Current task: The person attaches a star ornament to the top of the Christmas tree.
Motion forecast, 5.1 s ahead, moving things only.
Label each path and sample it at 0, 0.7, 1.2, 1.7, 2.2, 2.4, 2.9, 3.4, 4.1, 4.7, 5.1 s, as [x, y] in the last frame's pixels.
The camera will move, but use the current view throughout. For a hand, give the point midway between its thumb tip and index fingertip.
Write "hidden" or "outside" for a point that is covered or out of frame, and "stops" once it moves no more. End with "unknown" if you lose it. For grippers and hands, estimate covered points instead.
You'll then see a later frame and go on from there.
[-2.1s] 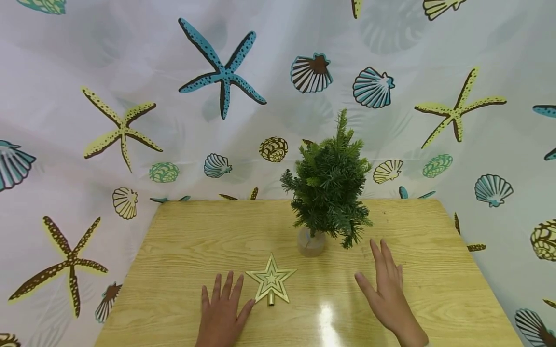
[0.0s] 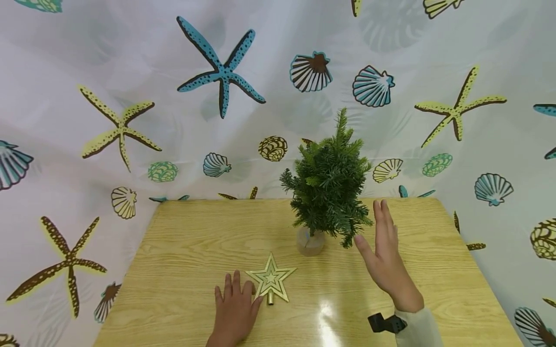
gold star tree topper: [271, 280] [267, 280] [268, 281] [267, 278] [272, 276] [273, 277] [272, 276] [267, 265] [262, 245] [257, 224] [257, 213]
left hand: [246, 284] [243, 285] [243, 288] [244, 289] [248, 284] [248, 285] [246, 286] [246, 278] [246, 260] [246, 242] [245, 233]
right hand: [342, 212] [336, 193] [332, 185] [332, 172] [329, 161] [331, 156] [330, 153] [320, 148] [315, 147] [315, 152] [316, 152]

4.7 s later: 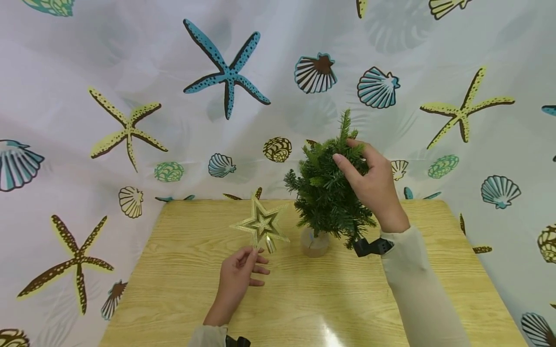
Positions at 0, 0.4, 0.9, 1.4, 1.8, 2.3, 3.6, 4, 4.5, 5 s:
gold star tree topper: [261, 225] [261, 214] [265, 199] [265, 189] [269, 178] [270, 172] [285, 152] [283, 142] [291, 121] [303, 102]
left hand: [250, 242] [249, 234] [254, 223] [254, 212] [257, 206] [258, 201] [269, 185] [269, 178] [276, 164] [287, 148]
right hand: [320, 153] [320, 153] [320, 152] [320, 152] [318, 152] [319, 145] [319, 139] [317, 140] [318, 143] [318, 144]

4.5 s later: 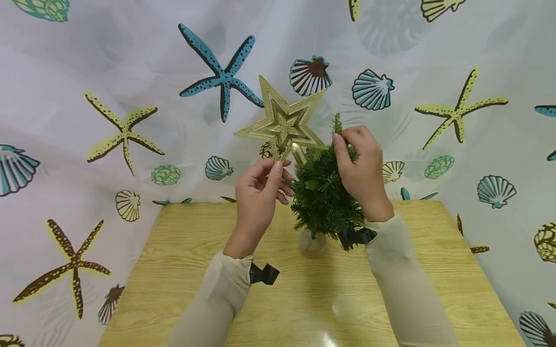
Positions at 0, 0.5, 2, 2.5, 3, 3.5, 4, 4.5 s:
gold star tree topper: [286, 123] [298, 104] [331, 74] [335, 76] [335, 89] [338, 95] [338, 96] [341, 93]
left hand: [272, 165] [282, 150] [301, 120] [301, 120] [303, 129] stops

